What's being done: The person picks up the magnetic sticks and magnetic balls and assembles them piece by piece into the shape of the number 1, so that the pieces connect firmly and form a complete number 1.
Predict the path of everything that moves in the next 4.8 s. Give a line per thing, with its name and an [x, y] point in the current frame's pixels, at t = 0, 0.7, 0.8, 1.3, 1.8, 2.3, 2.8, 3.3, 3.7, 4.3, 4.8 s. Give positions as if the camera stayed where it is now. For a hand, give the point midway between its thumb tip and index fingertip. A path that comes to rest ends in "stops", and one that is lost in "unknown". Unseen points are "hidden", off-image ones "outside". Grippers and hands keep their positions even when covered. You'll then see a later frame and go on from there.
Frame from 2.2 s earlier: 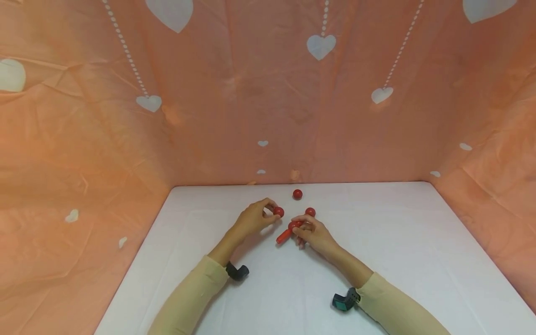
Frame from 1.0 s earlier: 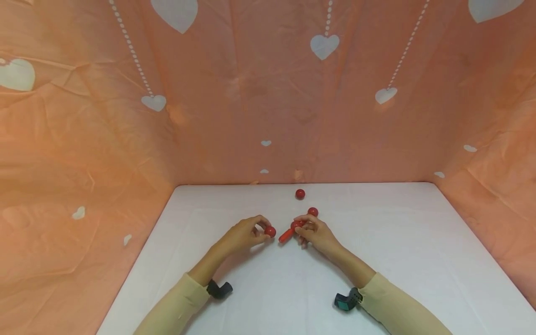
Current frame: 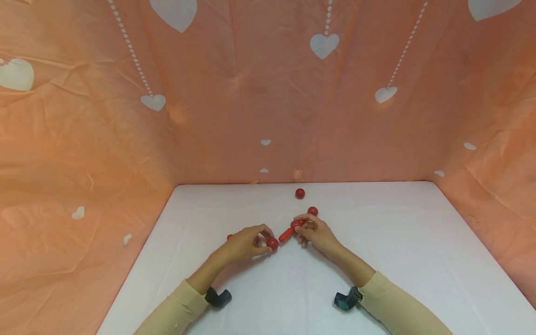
left hand: [269, 246] [272, 246] [272, 246] [271, 245] [272, 245] [269, 244] [257, 241] [247, 237] [239, 238] [235, 240] [235, 240]

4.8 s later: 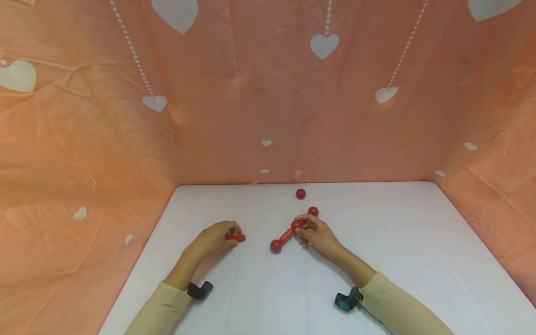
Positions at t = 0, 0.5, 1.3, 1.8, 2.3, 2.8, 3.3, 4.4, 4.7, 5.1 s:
red magnetic stick: [237, 237] [242, 239] [250, 245] [259, 252] [263, 256] stops
left hand: [235, 240] [239, 241] [249, 250] [256, 256] [261, 260] [264, 258] [266, 254] [273, 213] [278, 205] [282, 197]

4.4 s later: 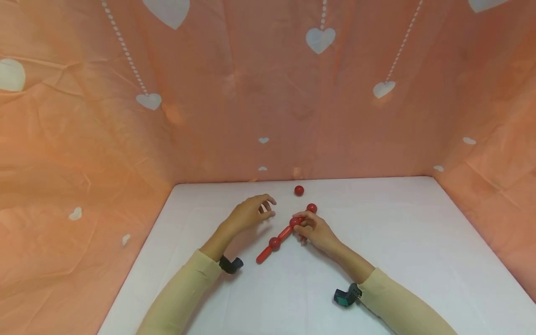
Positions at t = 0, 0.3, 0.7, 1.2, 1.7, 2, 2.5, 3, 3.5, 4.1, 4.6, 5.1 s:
red magnetic ball: [299, 190] [299, 190] [299, 190] [299, 190] [299, 190] [299, 190] [299, 190] [299, 189] [298, 190] [293, 191] [284, 194] [272, 199]
left hand: [271, 210] [276, 203] [280, 194] [283, 190] [287, 189] [289, 188] [295, 189] [296, 188] [294, 190] [289, 192] [280, 195] [267, 201]

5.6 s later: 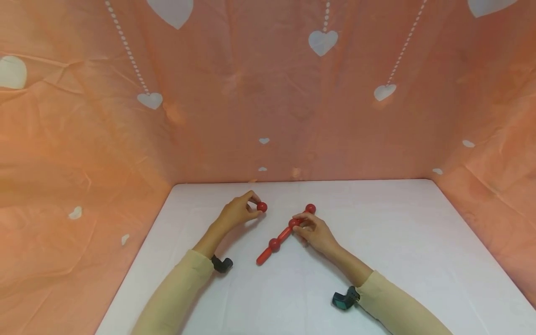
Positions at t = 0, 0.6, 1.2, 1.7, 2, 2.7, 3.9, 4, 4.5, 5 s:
red magnetic ball: [262, 207] [256, 217] [250, 223] [244, 232] [242, 238] [243, 252] [251, 266] stops
left hand: [257, 209] [252, 219] [246, 226] [240, 234] [238, 241] [239, 255] [246, 268] stops
right hand: [290, 224] [290, 225] [290, 226] [290, 225] [287, 227] [266, 245] [264, 251] [265, 251] [268, 245] [273, 245]

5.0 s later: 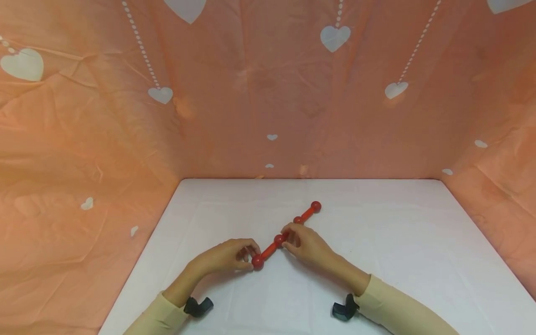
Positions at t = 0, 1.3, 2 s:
red magnetic ball: [280, 241] [293, 240] [299, 237]
red magnetic stick: [269, 251] [287, 254] [299, 252]
red magnetic ball: [257, 262] [282, 268] [298, 268]
left hand: [253, 263] [277, 269] [292, 269]
right hand: [279, 241] [291, 240] [296, 237]

